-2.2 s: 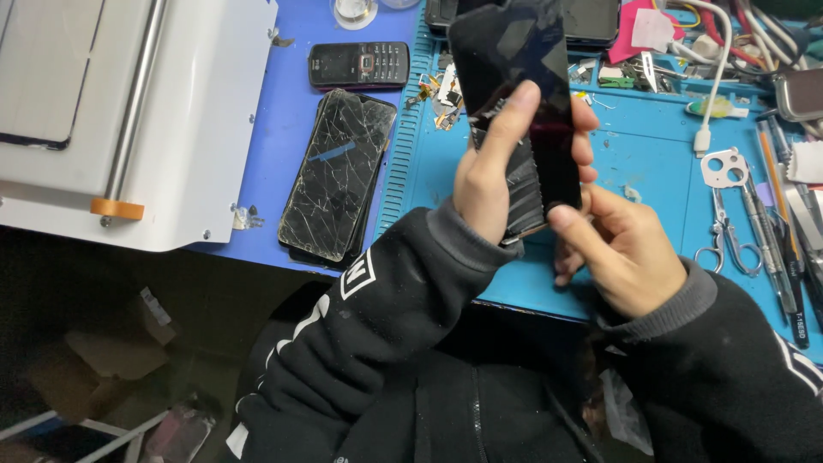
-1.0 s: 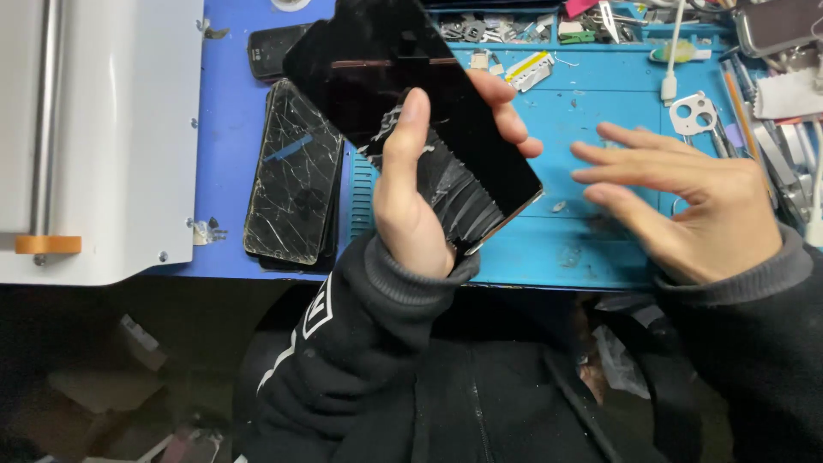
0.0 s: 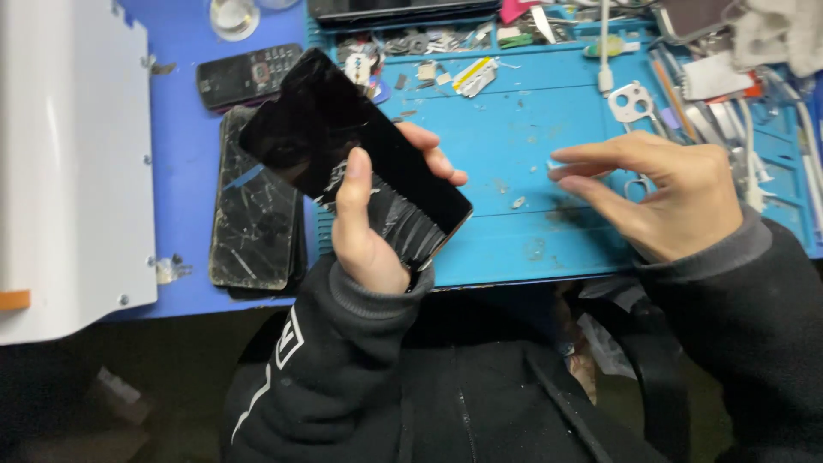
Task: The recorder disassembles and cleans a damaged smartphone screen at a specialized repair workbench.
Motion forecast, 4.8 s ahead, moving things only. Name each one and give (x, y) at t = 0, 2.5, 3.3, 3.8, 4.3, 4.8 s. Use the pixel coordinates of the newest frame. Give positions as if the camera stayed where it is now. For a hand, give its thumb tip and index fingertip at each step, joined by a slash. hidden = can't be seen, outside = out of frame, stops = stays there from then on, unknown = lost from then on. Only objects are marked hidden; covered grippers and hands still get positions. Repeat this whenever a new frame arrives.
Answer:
off-white cleaning cloth: (778, 32) outside outside (724, 182) (640, 160) (718, 283)
left hand: (351, 152)/(427, 146) (346, 146)/(427, 141) (341, 145)/(422, 135) (343, 143)/(426, 136) (320, 146)/(410, 138) (331, 141)/(423, 138)
right hand: (572, 186)/(562, 162) (754, 266)/(787, 197) (794, 116)/(812, 87) (678, 213)/(699, 141) (613, 180)/(534, 146) (666, 293)/(654, 281)

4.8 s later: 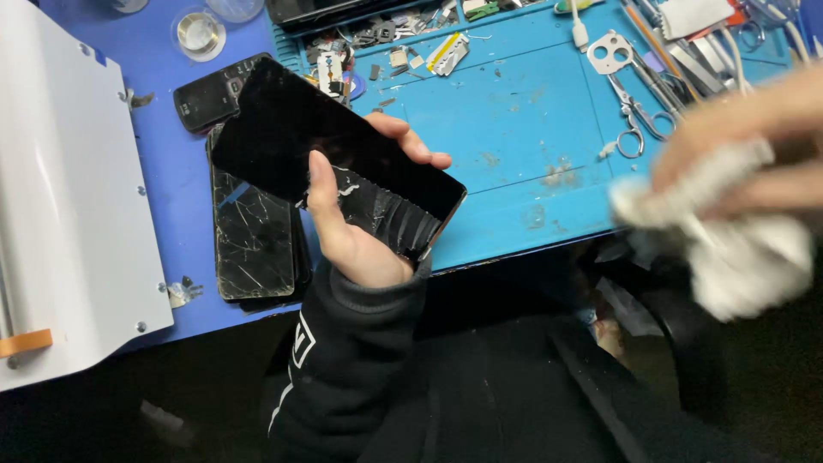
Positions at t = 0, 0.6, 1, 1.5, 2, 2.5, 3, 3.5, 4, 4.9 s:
black phone display panel with glue residue: (334, 157) (345, 162) (338, 167) (330, 159) (335, 152) (346, 156) (444, 96) (478, 138) (419, 54) (459, 102)
off-white cleaning cloth: (720, 231) (625, 110) (786, 241) (777, 270) (718, 256) (708, 102) (698, 125) stops
left hand: (311, 157)/(401, 138) (318, 154)/(402, 129) (316, 160)/(399, 145) (304, 152)/(390, 138) (295, 155)/(390, 118) (266, 204)/(392, 96) (473, 138)/(458, 181) (418, 121)/(460, 120) (374, 109)/(357, 67) (425, 125)/(409, 76)
right hand: (671, 250)/(657, 240) (645, 139)/(607, 118) (771, 241)/(716, 217) (808, 266)/(749, 241) (683, 212)/(624, 198) (682, 134)/(709, 40) (475, 116)/(471, 95) (500, 120)/(498, 96) (503, 95)/(506, 56) (465, 135)/(486, 50)

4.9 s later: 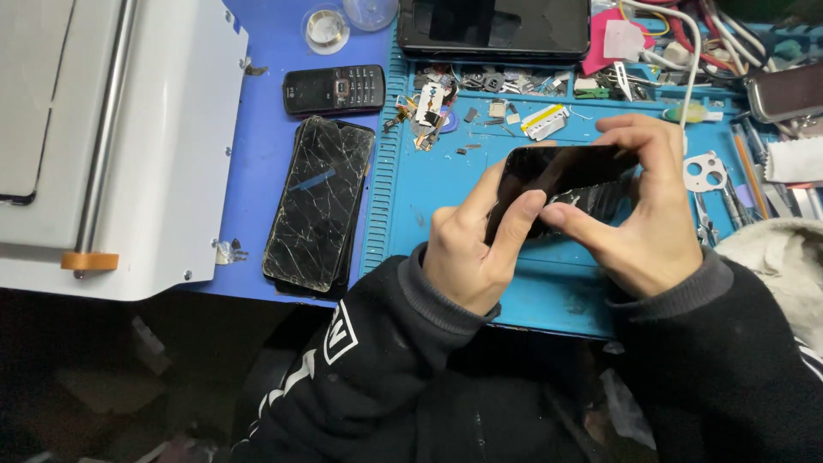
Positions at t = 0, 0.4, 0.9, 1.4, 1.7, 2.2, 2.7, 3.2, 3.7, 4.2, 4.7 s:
black phone display panel with glue residue: (566, 184) (569, 189) (564, 189) (608, 179) (594, 196) (592, 201) (606, 212) (608, 206) (608, 213) (605, 213) (601, 207)
left hand: (535, 197)/(536, 150) (533, 195)/(539, 158) (525, 193)/(523, 157) (547, 195)/(535, 163) (541, 223)/(546, 203) (536, 234)/(543, 204) (542, 244)/(544, 228) (561, 198)/(558, 187) (563, 221)/(577, 191) (558, 218)/(568, 199) (550, 212)/(551, 198)
right hand: (552, 209)/(604, 146) (556, 210)/(601, 139) (565, 208)/(599, 143) (615, 175)/(603, 142) (608, 199)/(626, 146) (604, 218)/(610, 179) (616, 226)/(623, 190) (613, 224)/(611, 186) (588, 200)/(623, 151) (580, 210)/(630, 154) (581, 199)/(623, 154)

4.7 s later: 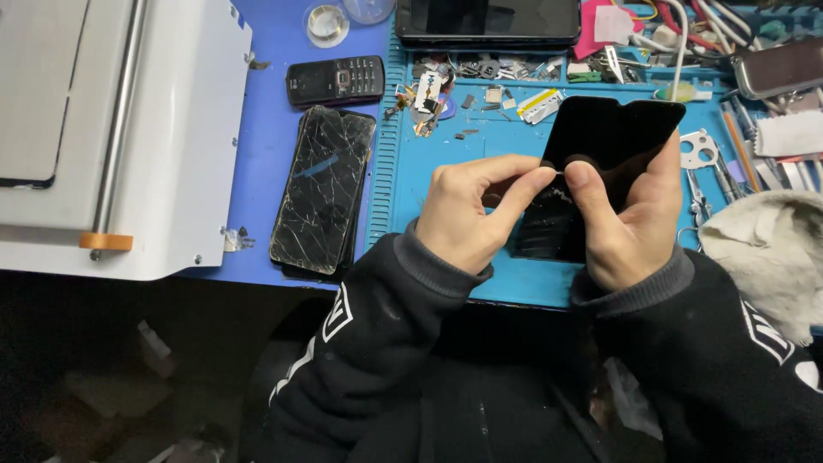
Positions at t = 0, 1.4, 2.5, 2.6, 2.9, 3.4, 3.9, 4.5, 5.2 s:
left hand: (543, 182)/(544, 168) (556, 170)/(553, 168) (563, 187)/(555, 175) (565, 195)/(560, 180) (576, 184)/(554, 185) (570, 196)/(566, 181) (572, 193)/(560, 189) (559, 186)/(560, 168) (558, 175)/(558, 164)
right hand: (574, 167)/(614, 120) (599, 167)/(617, 113) (584, 198)/(622, 124) (604, 170)/(611, 131) (589, 185)/(626, 126) (586, 174)/(619, 134) (587, 213)/(619, 143) (580, 200)/(628, 122) (569, 192)/(623, 113)

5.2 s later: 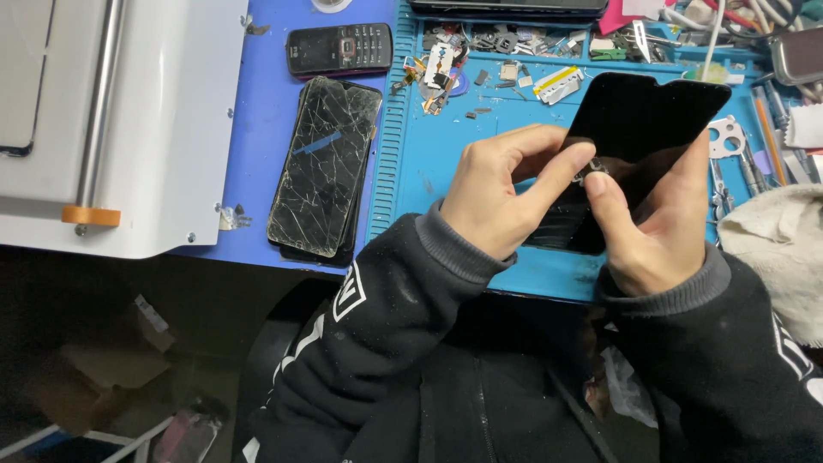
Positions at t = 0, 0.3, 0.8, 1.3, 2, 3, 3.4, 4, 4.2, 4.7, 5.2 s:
left hand: (583, 159)/(583, 148) (575, 186)/(582, 157) (580, 171)/(581, 159) (577, 157)/(576, 169) (577, 158)/(582, 164) (574, 182)/(579, 158) (582, 158)/(571, 162) (591, 160)/(579, 167) (592, 174)/(583, 157) (589, 159)/(574, 167) (599, 191)/(599, 147)
right hand: (593, 178)/(660, 93) (596, 150)/(641, 101) (584, 190)/(638, 103) (581, 171)/(640, 99) (598, 169)/(645, 108) (617, 159)/(620, 113) (589, 179)/(632, 96) (590, 178)/(631, 100) (596, 185)/(623, 110) (594, 176)/(625, 107) (602, 161)/(619, 117)

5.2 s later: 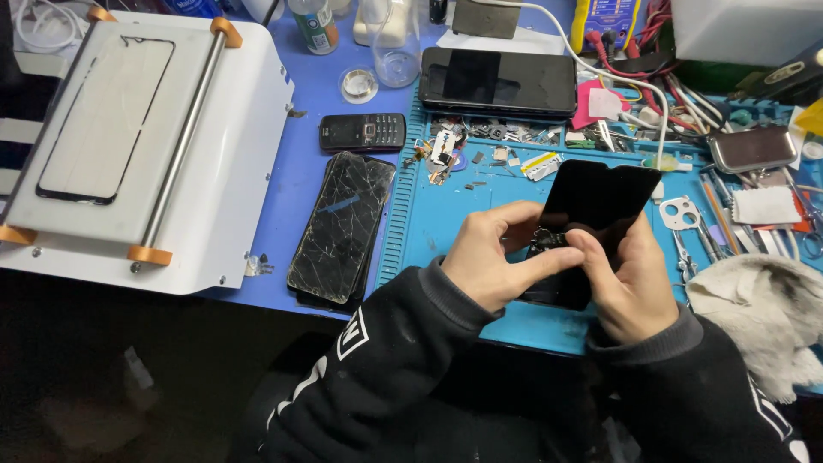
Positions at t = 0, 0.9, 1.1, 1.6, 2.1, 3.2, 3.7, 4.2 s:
left hand: (572, 259)/(570, 226) (565, 239)/(558, 238) (563, 247)/(560, 234) (570, 239)/(563, 233) (560, 244)/(567, 225) (557, 250)/(563, 227) (547, 236)/(553, 229) (550, 249)/(561, 228)
right hand: (574, 238)/(585, 204) (568, 254)/(583, 208) (592, 242)/(590, 205) (573, 258)/(589, 207) (577, 250)/(584, 213) (583, 255)/(580, 215) (564, 250)/(582, 202) (556, 235)/(596, 191)

